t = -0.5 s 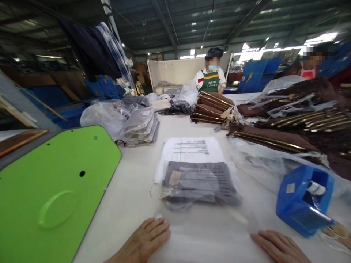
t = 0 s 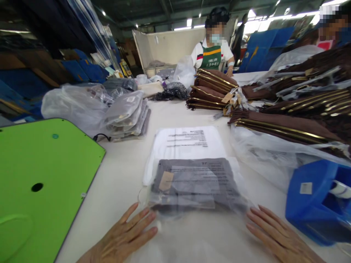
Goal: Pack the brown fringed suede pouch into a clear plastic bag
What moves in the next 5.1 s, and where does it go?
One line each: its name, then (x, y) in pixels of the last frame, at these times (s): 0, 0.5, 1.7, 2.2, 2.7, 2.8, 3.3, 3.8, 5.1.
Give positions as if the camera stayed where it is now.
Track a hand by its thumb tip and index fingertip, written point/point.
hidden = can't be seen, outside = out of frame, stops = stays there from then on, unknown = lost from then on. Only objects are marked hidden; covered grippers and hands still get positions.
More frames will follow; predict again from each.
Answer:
clear plastic bag: (196, 208) (196, 203) (194, 192) (192, 192) (196, 196) (196, 196) (196, 191) (191, 194) (194, 196)
left hand: (132, 230)/(156, 233) (141, 211)/(149, 206) (197, 189)/(203, 175) (199, 189)/(202, 174) (201, 192)/(203, 174) (201, 192)/(203, 175) (201, 192)/(203, 174) (188, 186)/(189, 167) (146, 204)/(156, 196)
right hand: (266, 241)/(246, 227) (251, 218)/(242, 213) outside (347, 248)/(320, 242) (267, 244)/(279, 256) (235, 208)/(244, 220) (223, 178)/(228, 175) (206, 209)/(205, 187) unknown

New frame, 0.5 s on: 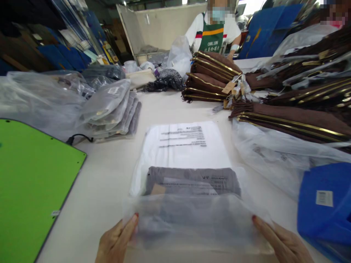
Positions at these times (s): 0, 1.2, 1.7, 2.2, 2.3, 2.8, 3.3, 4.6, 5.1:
brown fringed suede pouch: (193, 205) (196, 201) (193, 201) (195, 204) (193, 204) (192, 195) (186, 206) (190, 202) (188, 212)
clear plastic bag: (193, 216) (190, 204) (188, 204) (193, 210) (193, 210) (193, 202) (187, 209) (192, 204) (191, 214)
left hand: (127, 230)/(138, 220) (194, 199)/(201, 182) (196, 200)/(201, 182) (199, 205)/(202, 183) (199, 206)/(202, 183) (199, 206)/(202, 182) (183, 201)/(184, 177) (135, 218)/(148, 205) (138, 219)/(147, 216)
right hand: (258, 235)/(246, 224) outside outside outside (246, 241)/(258, 258) (225, 186)/(232, 183) (205, 225)/(204, 202) unknown

